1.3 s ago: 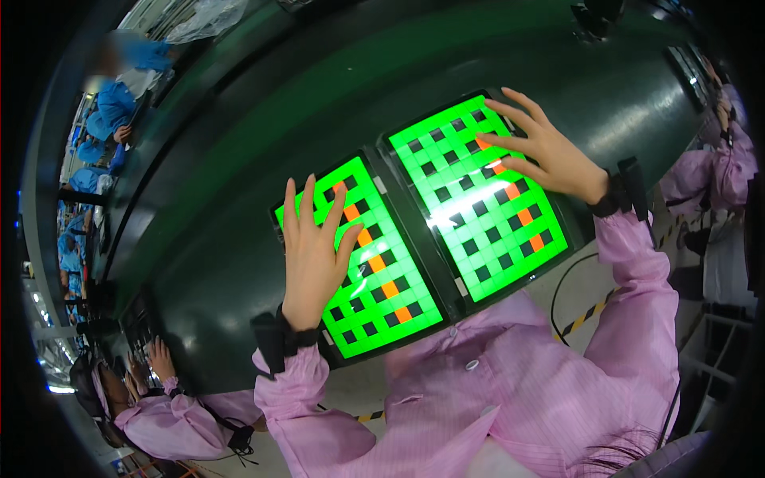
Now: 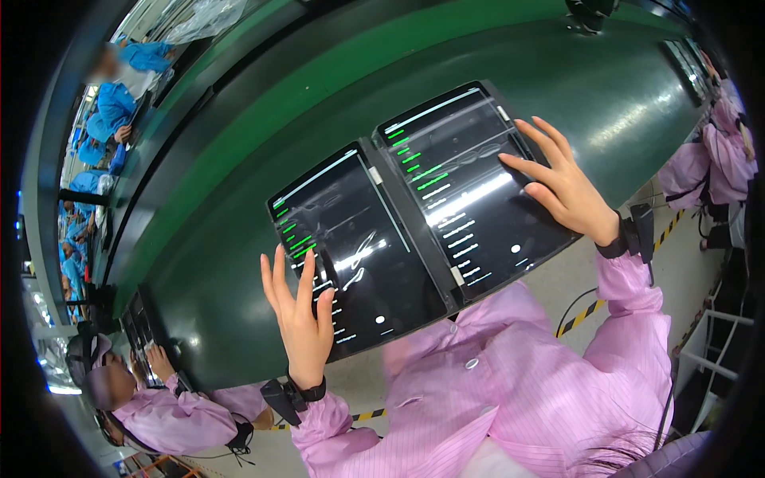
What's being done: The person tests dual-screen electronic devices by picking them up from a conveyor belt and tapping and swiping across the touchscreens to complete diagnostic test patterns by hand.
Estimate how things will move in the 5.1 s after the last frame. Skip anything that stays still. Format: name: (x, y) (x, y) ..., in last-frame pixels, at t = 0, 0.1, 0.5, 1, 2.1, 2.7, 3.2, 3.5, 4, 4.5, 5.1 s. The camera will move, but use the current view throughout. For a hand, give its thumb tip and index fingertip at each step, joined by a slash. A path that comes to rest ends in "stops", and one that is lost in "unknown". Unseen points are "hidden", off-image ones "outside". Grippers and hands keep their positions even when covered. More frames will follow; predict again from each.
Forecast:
left hand: (322, 288)/(312, 254) (321, 287)/(311, 254) (320, 286)/(311, 253) (352, 300)/(316, 235) (302, 272)/(283, 248) (294, 272)/(284, 249) (287, 271)/(280, 250) (287, 271)/(280, 251) (307, 271)/(282, 246) (324, 274)/(283, 245) (324, 274)/(283, 245)
right hand: (526, 188)/(507, 159) (529, 187)/(510, 157) (522, 188)/(504, 157) (499, 233)/(480, 152) (522, 198)/(504, 172) (509, 183)/(514, 126) (507, 183)/(511, 126) unknown

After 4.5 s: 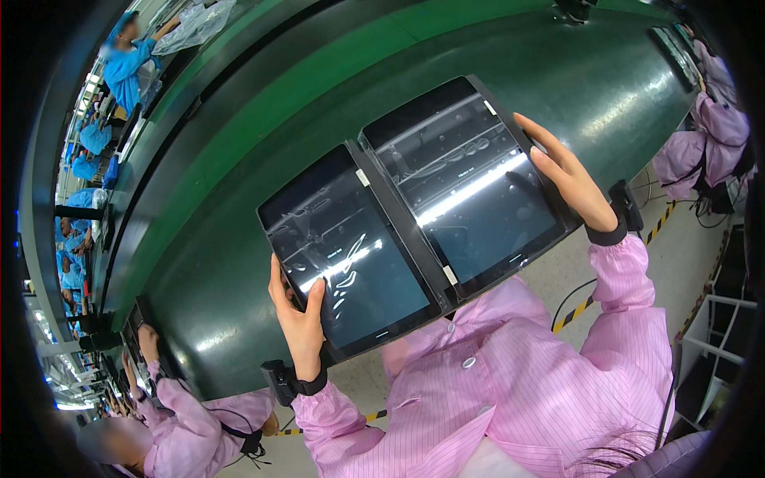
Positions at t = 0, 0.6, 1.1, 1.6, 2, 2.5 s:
black touchscreen tablet: (348, 251) (348, 251) (348, 251) (348, 251) (347, 249) (236, 285)
black touchscreen tablet: (463, 184) (463, 184) (463, 184) (463, 184) (464, 190) (313, 225)
left hand: (320, 282)/(277, 255) (320, 282)/(277, 255) (320, 281)/(278, 253) (319, 335)/(297, 304) (338, 338)/(307, 307) (291, 383)/(268, 370)
right hand: (532, 151)/(519, 118) (528, 211)/(522, 160) (490, 308)/(471, 278) (559, 183)/(552, 154) (554, 175)/(545, 157) (368, 227)/(378, 190)

